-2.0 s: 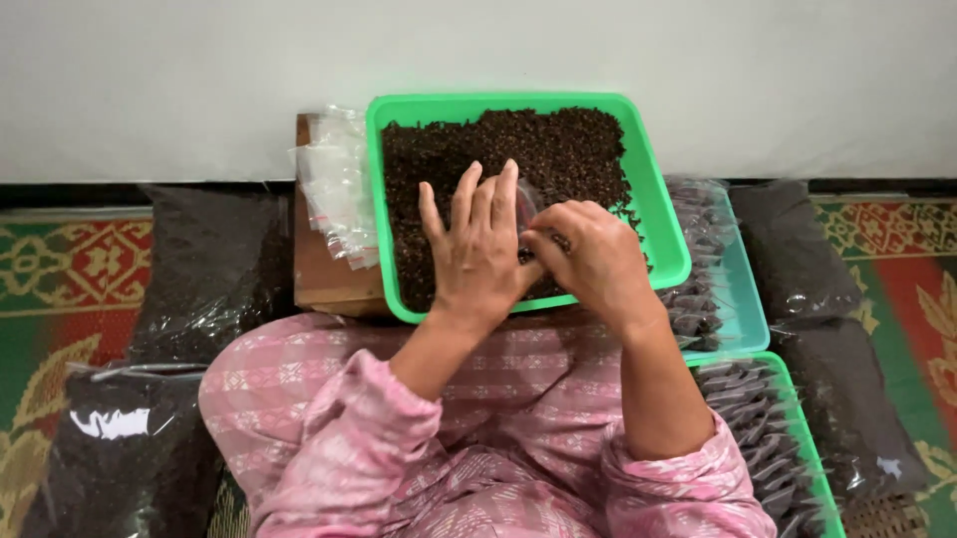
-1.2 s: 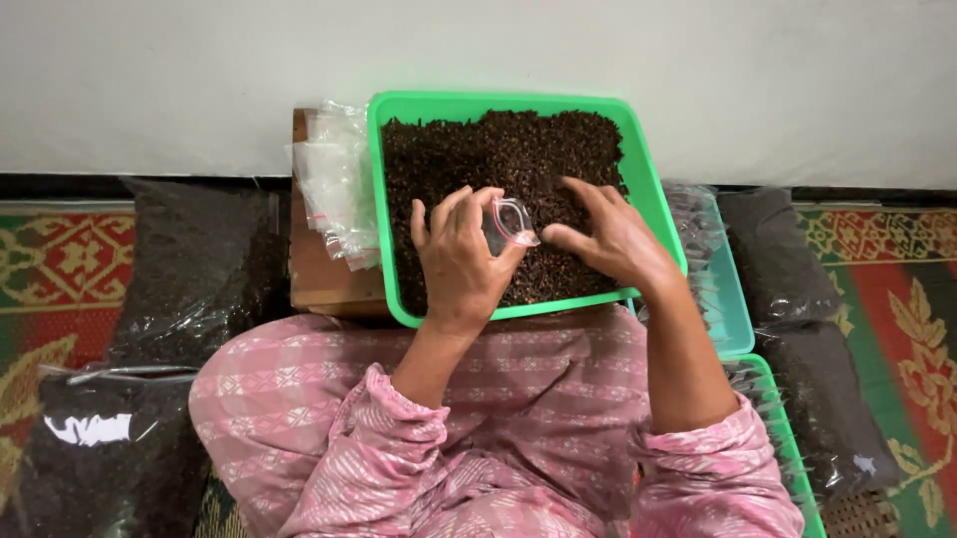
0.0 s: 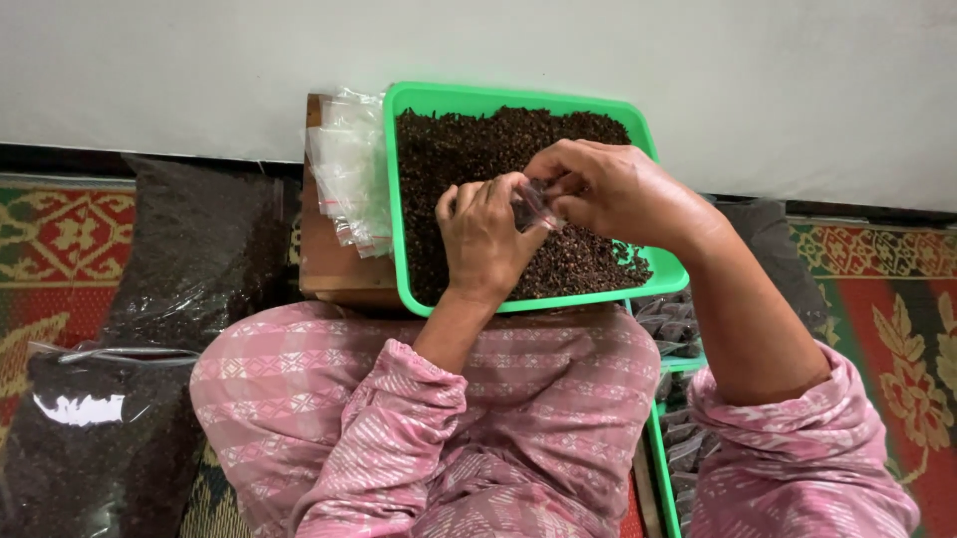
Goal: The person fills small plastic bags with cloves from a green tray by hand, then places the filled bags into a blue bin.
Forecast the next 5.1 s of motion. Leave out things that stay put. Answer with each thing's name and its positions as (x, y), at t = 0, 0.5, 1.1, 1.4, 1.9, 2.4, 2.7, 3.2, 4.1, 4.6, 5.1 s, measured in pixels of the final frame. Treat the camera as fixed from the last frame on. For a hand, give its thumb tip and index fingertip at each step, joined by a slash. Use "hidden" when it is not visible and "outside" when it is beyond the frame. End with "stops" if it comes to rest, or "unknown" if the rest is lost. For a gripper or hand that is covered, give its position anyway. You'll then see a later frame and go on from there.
small clear zip bag: (531, 208) (536, 207) (535, 212) (536, 211) (528, 206) (541, 187) (552, 183) (533, 207) (536, 223) (548, 212) (542, 217)
left hand: (546, 218)/(520, 186) (559, 219)/(529, 179) (550, 222)/(529, 183) (549, 221)/(526, 185) (546, 220)/(521, 183) (556, 233)/(517, 165) (557, 232)/(521, 165) (549, 216)/(517, 194) (553, 217)/(529, 216) (552, 227)/(539, 199) (558, 217)/(536, 205)
right hand: (554, 209)/(534, 175) (600, 275)/(599, 222) (559, 246)/(557, 215) (569, 210)/(564, 182) (540, 230)/(542, 210) (578, 183)/(574, 173) (582, 185)/(582, 178) (569, 197)/(562, 168) (548, 221)/(544, 217) (575, 198)/(562, 195) (567, 208)/(549, 190)

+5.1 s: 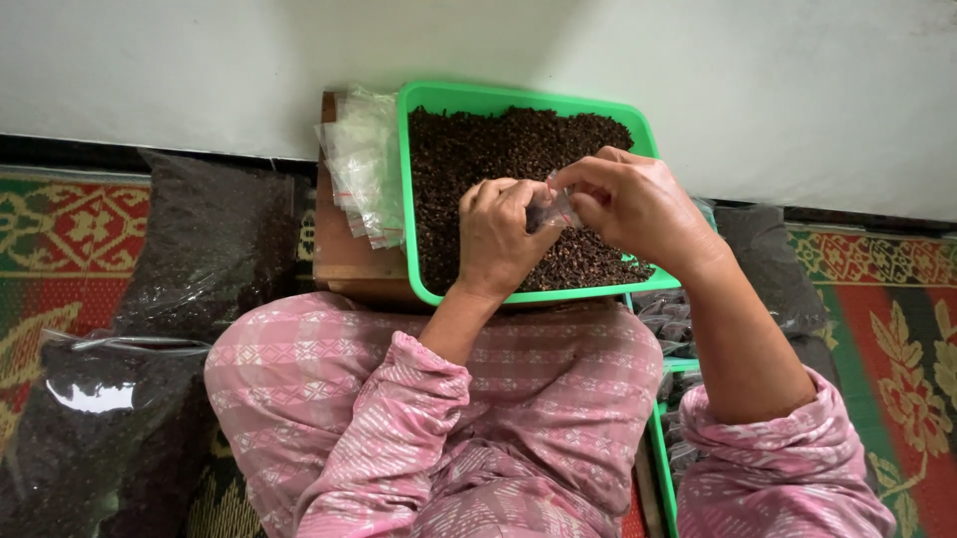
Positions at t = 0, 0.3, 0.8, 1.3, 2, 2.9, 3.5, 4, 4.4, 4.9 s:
right hand: (573, 201)/(556, 184) (582, 217)/(579, 178) (578, 232)/(580, 216) (569, 202)/(554, 173) (594, 241)/(601, 214) (567, 187)/(554, 156) (585, 265)/(592, 235) (596, 209)/(590, 179) (564, 191)/(552, 160) (566, 246)/(572, 208)

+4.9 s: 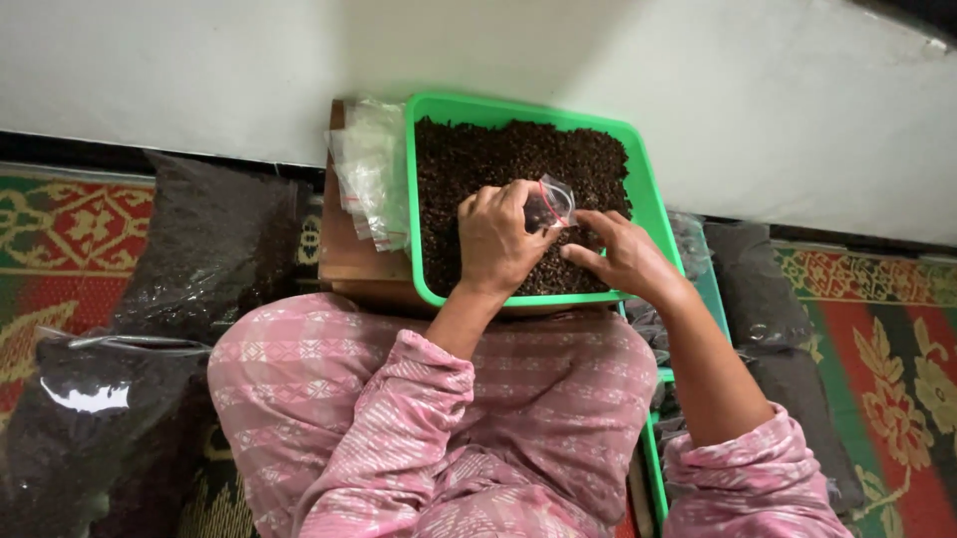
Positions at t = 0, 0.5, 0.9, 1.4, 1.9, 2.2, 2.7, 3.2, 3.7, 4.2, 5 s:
small clear zip bag: (547, 205) (546, 206) (540, 204) (560, 192) (581, 193) (579, 192) (578, 222) (614, 287) (779, 302) (712, 303) (702, 287)
left hand: (557, 228)/(537, 196) (553, 218)/(536, 196) (562, 225)/(536, 192) (568, 227)/(544, 196) (514, 196)/(523, 199) (593, 218)/(570, 178) (594, 221)/(588, 202) (621, 260)/(611, 255) (594, 292)/(605, 281) (595, 288)/(602, 274) (604, 262)/(611, 254)
right hand: (563, 253)/(569, 216) (576, 197)/(574, 169) (554, 221)/(557, 207) (594, 189)/(594, 175) (609, 188)/(606, 177) (601, 194)/(601, 183) (592, 222)/(598, 207) (630, 271)/(633, 263) (796, 301)/(793, 306) (727, 305)/(722, 305) (696, 289)/(711, 282)

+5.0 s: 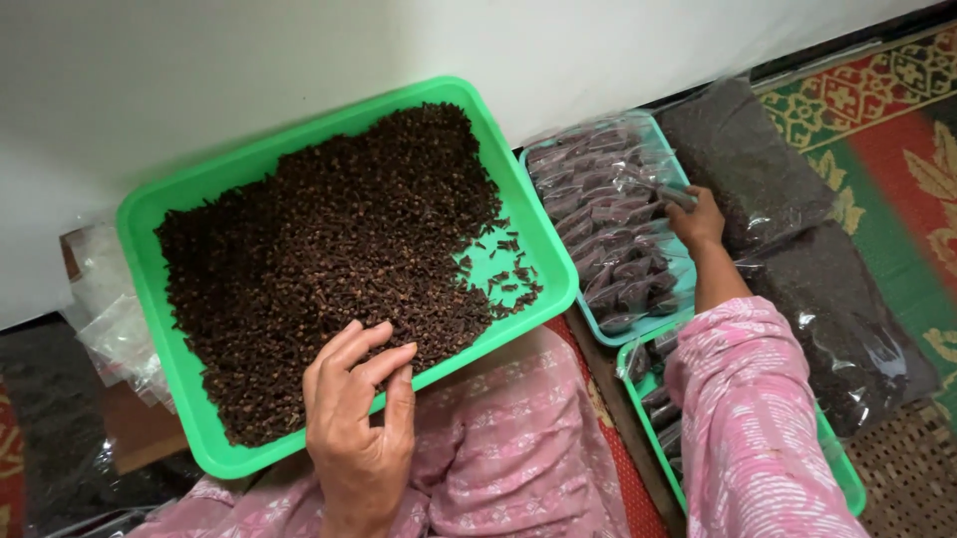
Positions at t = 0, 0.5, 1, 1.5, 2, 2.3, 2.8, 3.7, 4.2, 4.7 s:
left hand: (402, 365)/(409, 349) (392, 365)/(385, 373) (340, 379)/(332, 384) (351, 369)/(332, 372) (352, 380)/(344, 374) (350, 383)/(344, 379) (87, 463)/(78, 448) (166, 404)/(121, 398) (158, 376)/(163, 363) (124, 386)/(128, 387)
right hand: (668, 204)/(687, 188) (693, 198)/(701, 163) (482, 311)/(453, 298) (323, 345)/(286, 303) (398, 283)/(377, 251) (404, 281)/(384, 254) (385, 273)/(355, 266) stops

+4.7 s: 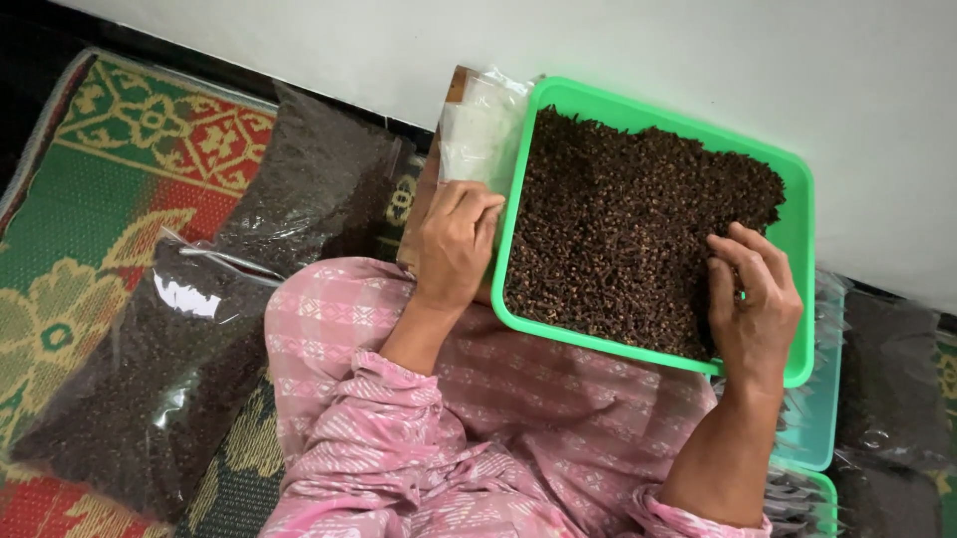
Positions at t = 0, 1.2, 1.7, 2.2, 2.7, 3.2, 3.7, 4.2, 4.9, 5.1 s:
small clear zip bag: (464, 176) (659, 267) (645, 270) (637, 264) (646, 263) (652, 266) (665, 259) (655, 282) (681, 274) (674, 288)
left hand: (501, 201)/(498, 203) (621, 237)/(615, 229) (633, 262)/(636, 250) (636, 261)/(624, 219) (636, 255)/(620, 213) (641, 261)/(625, 209) (626, 238)/(628, 240) (638, 265)/(635, 253) (636, 251)/(626, 261) (642, 260)/(633, 269)
right hand: (721, 258)/(714, 241) (701, 268)/(678, 251) (676, 274)/(667, 275) (669, 273)/(666, 279) (684, 273)/(675, 279) (695, 271)/(682, 281) (715, 270)/(700, 280) (695, 270)/(698, 259) (697, 267)/(730, 237) (695, 268)/(703, 254)

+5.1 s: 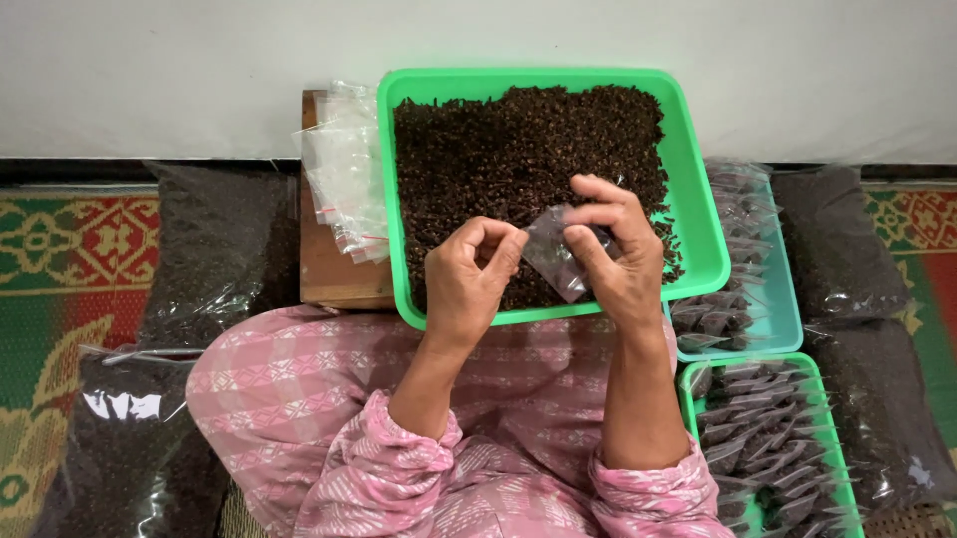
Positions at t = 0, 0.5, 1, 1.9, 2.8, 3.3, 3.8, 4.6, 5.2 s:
small clear zip bag: (558, 250) (536, 219) (533, 216) (556, 260) (549, 279) (553, 287) (559, 267) (563, 265) (562, 246)
left hand: (521, 233)/(518, 242) (486, 213)/(493, 224) (479, 218)/(486, 218) (554, 246)/(545, 241) (568, 274)/(540, 263) (573, 282)/(542, 271) (552, 264)/(548, 260) (532, 234)/(535, 228) (572, 271)/(557, 185)
right hand: (568, 224)/(571, 209) (600, 220)/(604, 169) (578, 227)/(597, 181) (610, 244)/(595, 197) (589, 266)/(593, 225) (581, 291)/(583, 270) (590, 277)/(592, 274) (586, 287)/(580, 278) (559, 268)/(570, 270)

